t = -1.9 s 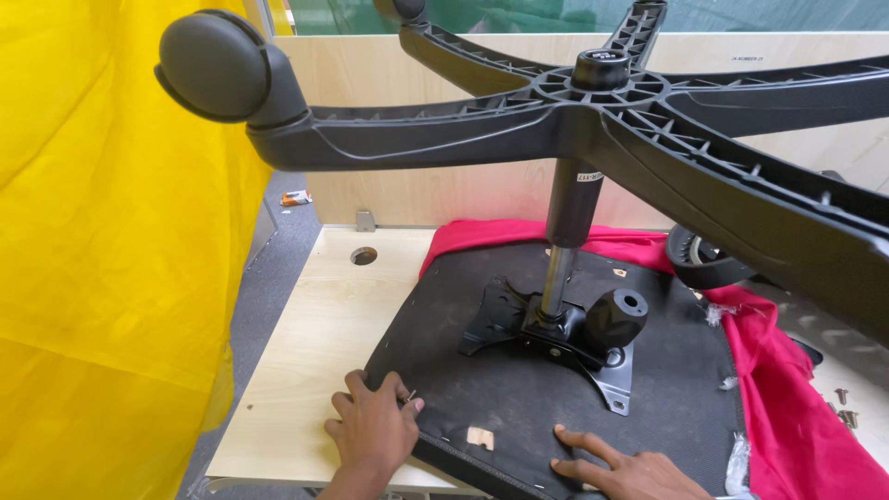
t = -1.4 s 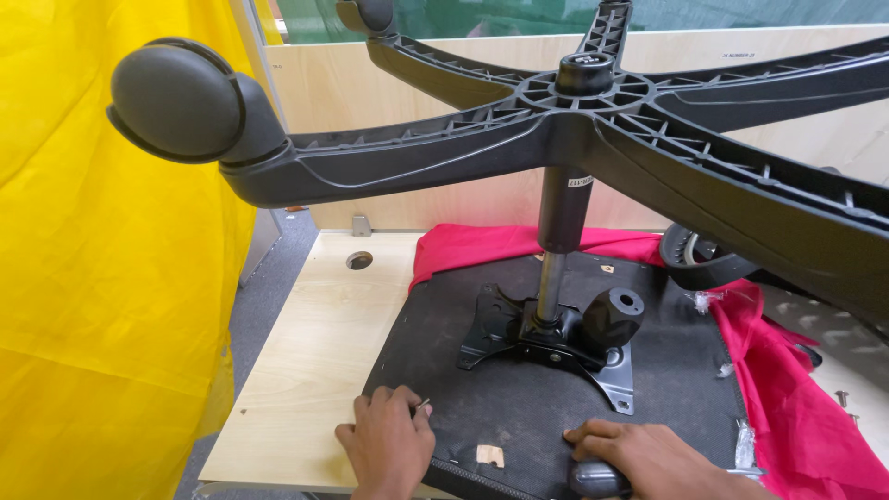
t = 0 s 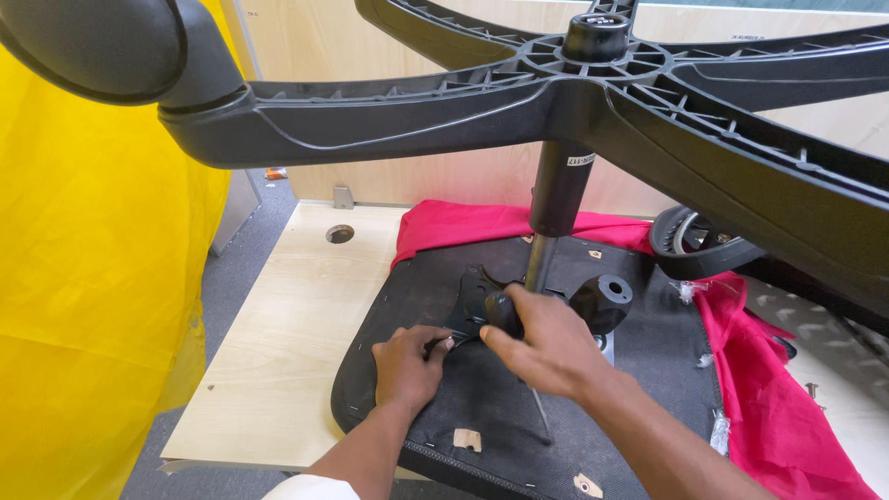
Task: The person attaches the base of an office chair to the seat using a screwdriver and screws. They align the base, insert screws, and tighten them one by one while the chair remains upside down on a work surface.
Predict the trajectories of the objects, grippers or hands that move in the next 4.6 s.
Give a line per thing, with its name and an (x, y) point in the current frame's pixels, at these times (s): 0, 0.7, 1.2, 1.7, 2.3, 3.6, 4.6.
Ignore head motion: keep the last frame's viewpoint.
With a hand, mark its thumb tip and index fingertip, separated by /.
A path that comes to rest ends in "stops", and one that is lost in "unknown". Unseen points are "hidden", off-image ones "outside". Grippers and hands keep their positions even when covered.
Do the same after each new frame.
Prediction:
black-handled screwdriver: (514, 340) (466, 281) (445, 286) (452, 294) (450, 304) hidden hidden
right hand: (488, 335)/(509, 318) (459, 264)/(474, 235) (429, 284)/(442, 251) (440, 260)/(469, 254) (439, 262)/(470, 255) (438, 274)/(447, 238) (436, 284)/(450, 253)

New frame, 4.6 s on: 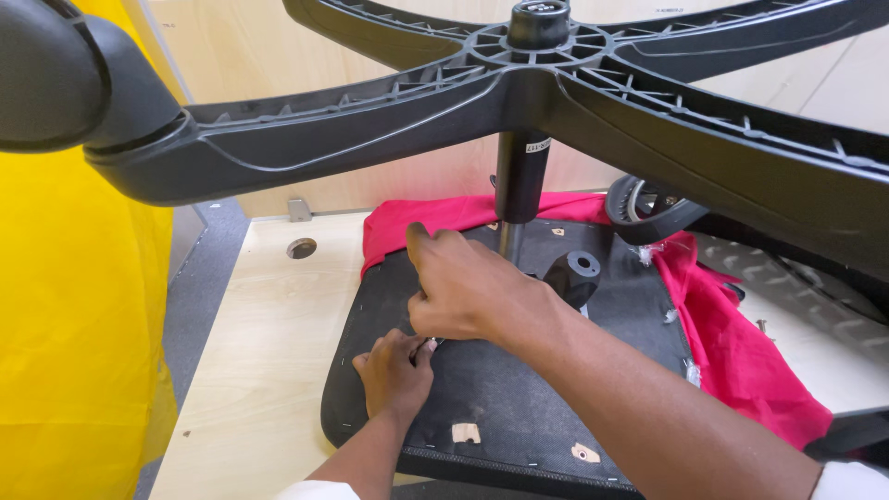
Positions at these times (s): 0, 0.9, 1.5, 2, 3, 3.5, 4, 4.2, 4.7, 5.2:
right hand: (424, 289)/(434, 255) (421, 297)/(444, 272) (438, 295)/(445, 256) (419, 273)/(440, 254) (404, 276)/(428, 257) (429, 283)/(431, 235) (408, 279)/(431, 252) (414, 276)/(429, 246) (418, 283)/(431, 243) (414, 286)/(424, 251)

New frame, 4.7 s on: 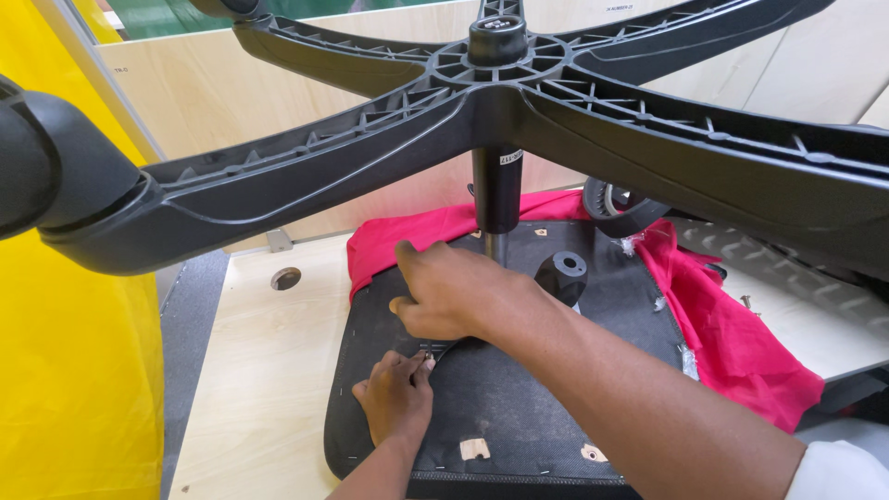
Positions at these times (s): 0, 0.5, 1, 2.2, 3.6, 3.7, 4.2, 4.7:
black-handled screwdriver: (428, 343) (426, 345) hidden (418, 323) stops
right hand: (409, 303)/(418, 262) (405, 306)/(412, 270) (411, 305)/(411, 253) (390, 289)/(425, 264) (401, 288)/(423, 270) (398, 290)/(422, 269) (402, 289)/(447, 291) (396, 283)/(423, 270)

